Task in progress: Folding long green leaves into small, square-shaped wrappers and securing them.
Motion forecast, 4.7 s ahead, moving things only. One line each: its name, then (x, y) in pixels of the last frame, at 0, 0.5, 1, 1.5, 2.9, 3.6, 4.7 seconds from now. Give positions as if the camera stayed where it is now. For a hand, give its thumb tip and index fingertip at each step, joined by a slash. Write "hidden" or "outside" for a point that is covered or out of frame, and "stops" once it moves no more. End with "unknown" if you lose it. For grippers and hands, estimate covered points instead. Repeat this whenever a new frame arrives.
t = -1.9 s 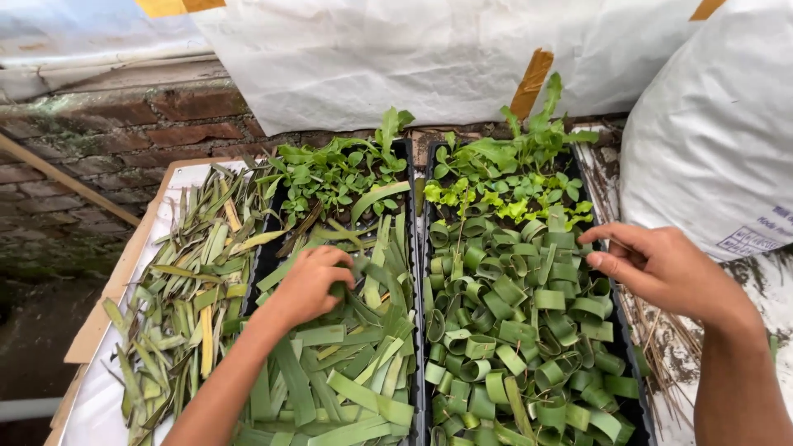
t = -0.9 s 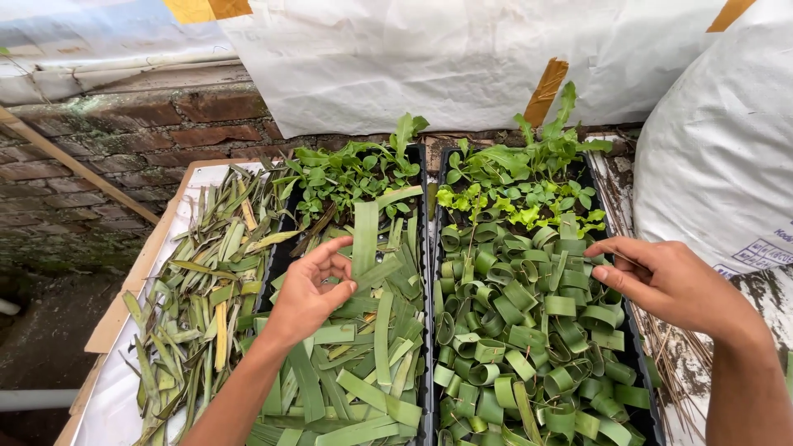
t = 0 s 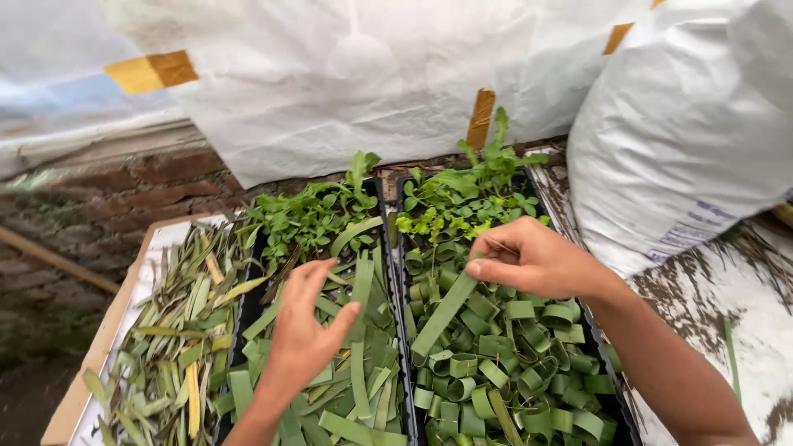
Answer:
green leaf strip: (446, 311) (467, 240) (490, 249) (497, 257) (488, 231) (493, 234) (487, 224)
thin brown stick: (547, 282) (532, 299) (538, 273) (543, 251) (506, 244) (506, 247) (495, 236)
left hand: (359, 302)/(337, 259) (467, 218)/(465, 215) (473, 238)/(491, 228) (476, 238)/(498, 236) (491, 246)/(493, 233) (494, 246)/(497, 243) (485, 241)/(484, 227)
right hand: (467, 273)/(482, 283) (495, 278)/(487, 263) (491, 266)/(501, 276) (502, 268)/(504, 278) (520, 254)/(508, 241) (516, 256)/(510, 245) (503, 243)/(500, 232)

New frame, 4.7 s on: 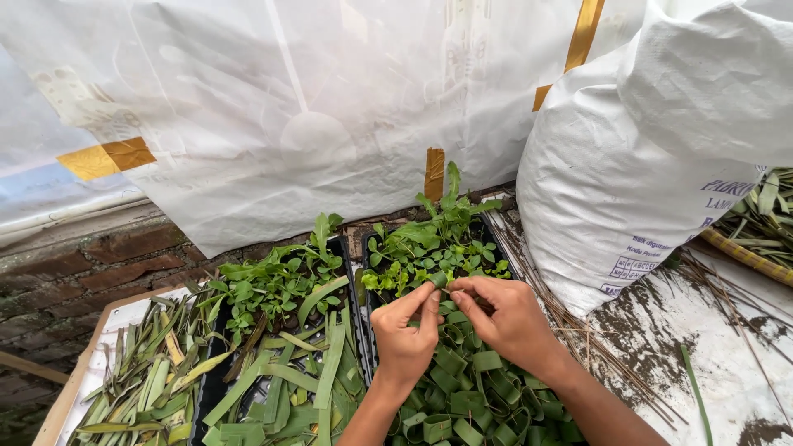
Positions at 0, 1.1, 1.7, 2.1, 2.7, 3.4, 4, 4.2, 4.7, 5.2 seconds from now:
green leaf strip: (437, 280) (447, 301) (448, 286) (448, 300) (449, 289) (435, 290) (437, 290) (438, 291) stops
thin brown stick: (446, 291) (457, 304) (457, 302) (457, 301) (468, 295) (455, 299) (449, 300) (450, 301) (451, 305) (454, 306)
left hand: (437, 297)/(436, 282) (439, 308)/(444, 301) (450, 302)/(452, 295) (450, 303)/(456, 306) (448, 301)/(451, 292) (434, 303)/(435, 295) (435, 303)/(433, 293) (436, 303)/(437, 298) stops
right hand: (454, 298)/(451, 286) (461, 304)/(462, 300) (460, 295)/(464, 293) (462, 295)/(465, 310) (484, 283)/(479, 290) (469, 305)/(468, 300) (458, 304)/(457, 300) (461, 301)/(462, 295) (459, 310)/(460, 315) (466, 303)/(468, 325)

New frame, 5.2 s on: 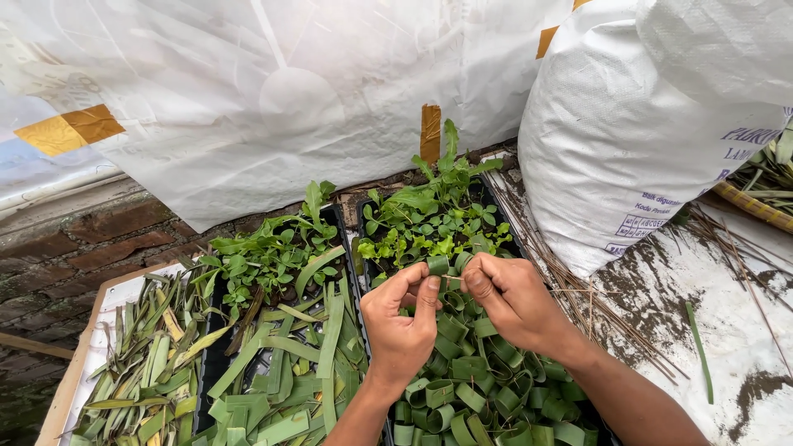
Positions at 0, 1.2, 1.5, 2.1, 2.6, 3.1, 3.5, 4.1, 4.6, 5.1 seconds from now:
thin brown stick: (452, 278) (526, 244) (545, 235) hidden hidden hidden hidden hidden hidden hidden
left hand: (435, 279)/(434, 271) (420, 315)/(424, 310) (384, 330)/(389, 308) (339, 337)/(329, 333) (300, 325)/(298, 314) (279, 336)/(272, 306) (326, 337)/(326, 303) (279, 333)/(282, 300) (293, 339)/(318, 319) (261, 348)/(263, 323)
right hand: (465, 274)/(467, 296) (500, 255)/(497, 243) (515, 245)/(511, 226) (502, 281)/(480, 262) (495, 285)/(473, 272) (494, 284)/(473, 274) (492, 287)/(473, 277) (496, 288)/(474, 277) (492, 290)/(471, 278) (488, 291)/(467, 279)

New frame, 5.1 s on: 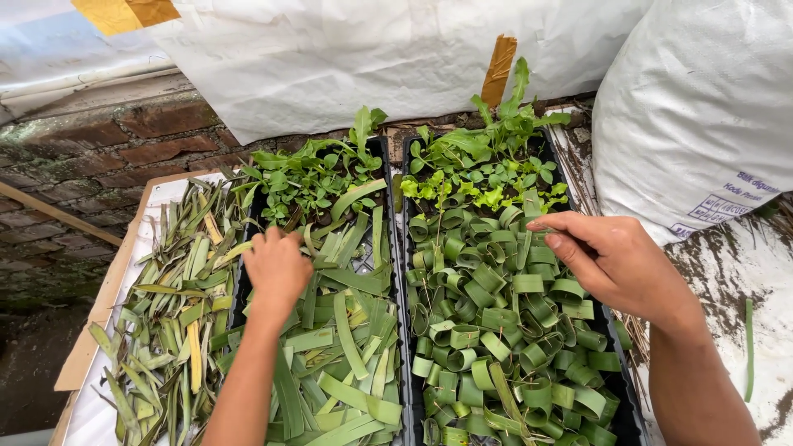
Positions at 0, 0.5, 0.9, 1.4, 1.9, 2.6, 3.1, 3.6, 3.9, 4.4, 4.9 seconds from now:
green leaf strip: hidden hidden hidden hidden hidden hidden hidden (352, 260) (441, 248) (479, 223) (498, 236)
thin brown stick: hidden hidden hidden hidden hidden hidden hidden hidden (511, 281) (525, 254) (535, 233)
left hand: (296, 264)/(300, 241) (313, 258)/(320, 266) (377, 254)/(379, 261) (347, 264)/(343, 256) (313, 262)/(332, 238) (304, 269)/(306, 244) (348, 269)/(353, 268) (349, 241)/(332, 259) (447, 217)/(450, 218) (472, 216)/(470, 196) (468, 225)/(492, 218)
right hand: (548, 244)/(526, 228) (548, 244)/(527, 228) (553, 243)/(532, 229) (551, 240)/(529, 227) (556, 240)/(533, 228) (559, 238)/(538, 227) (559, 240)/(535, 229) (535, 258)/(524, 240) (488, 276)/(476, 258) (497, 257)/(487, 251) (503, 246)/(513, 259)

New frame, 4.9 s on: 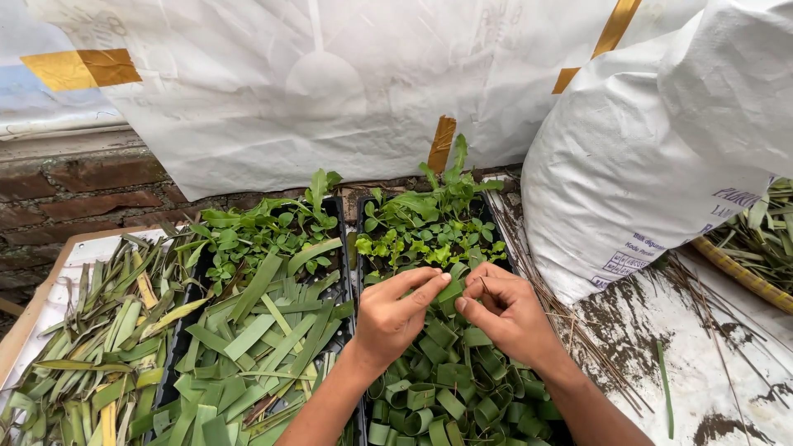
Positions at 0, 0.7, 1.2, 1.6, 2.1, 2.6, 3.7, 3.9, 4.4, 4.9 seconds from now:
green leaf strip: (451, 292) (449, 289) (462, 279) (458, 279) (455, 289) (455, 283) (453, 290) (453, 292) (445, 274) (447, 289)
thin brown stick: (483, 289) (484, 285) (501, 274) (505, 275) (507, 277) (511, 277) hidden hidden (453, 287) hidden
left hand: (424, 283)/(445, 276) (424, 290)/(461, 283) (452, 296)/(454, 289) (450, 293)/(456, 290) (444, 287)/(455, 289) (458, 297)/(464, 290) (447, 298)/(454, 289) (447, 299)/(453, 292) (441, 288)/(447, 276) (441, 292)/(445, 294)
right hand: (456, 301)/(465, 314) (465, 301)/(457, 314) (465, 294)/(465, 294) (463, 293)/(459, 288) (462, 298)/(457, 282) (462, 298)/(459, 282) (460, 307)/(460, 299) (459, 310)/(458, 303) (460, 297)/(457, 286) (461, 299)/(458, 294)

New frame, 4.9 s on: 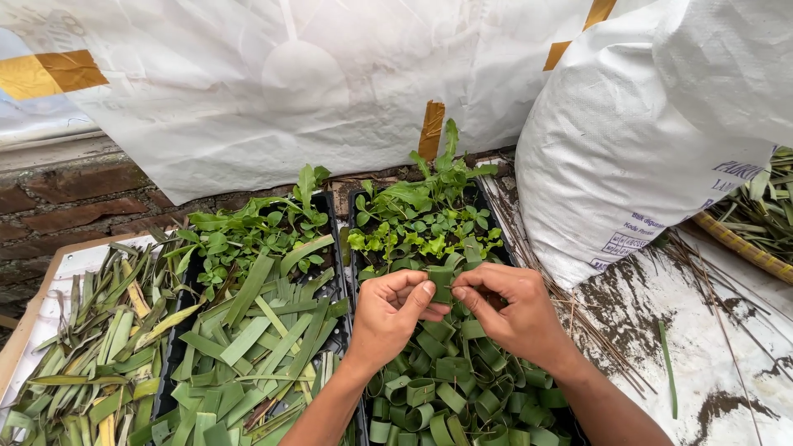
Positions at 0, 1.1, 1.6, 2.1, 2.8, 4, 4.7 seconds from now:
right hand: (454, 294)/(451, 288) (451, 280)/(449, 272) (453, 281)/(450, 285) (453, 283)/(454, 274) (460, 277)/(458, 275) (454, 287)/(456, 288) (459, 284)/(459, 288)

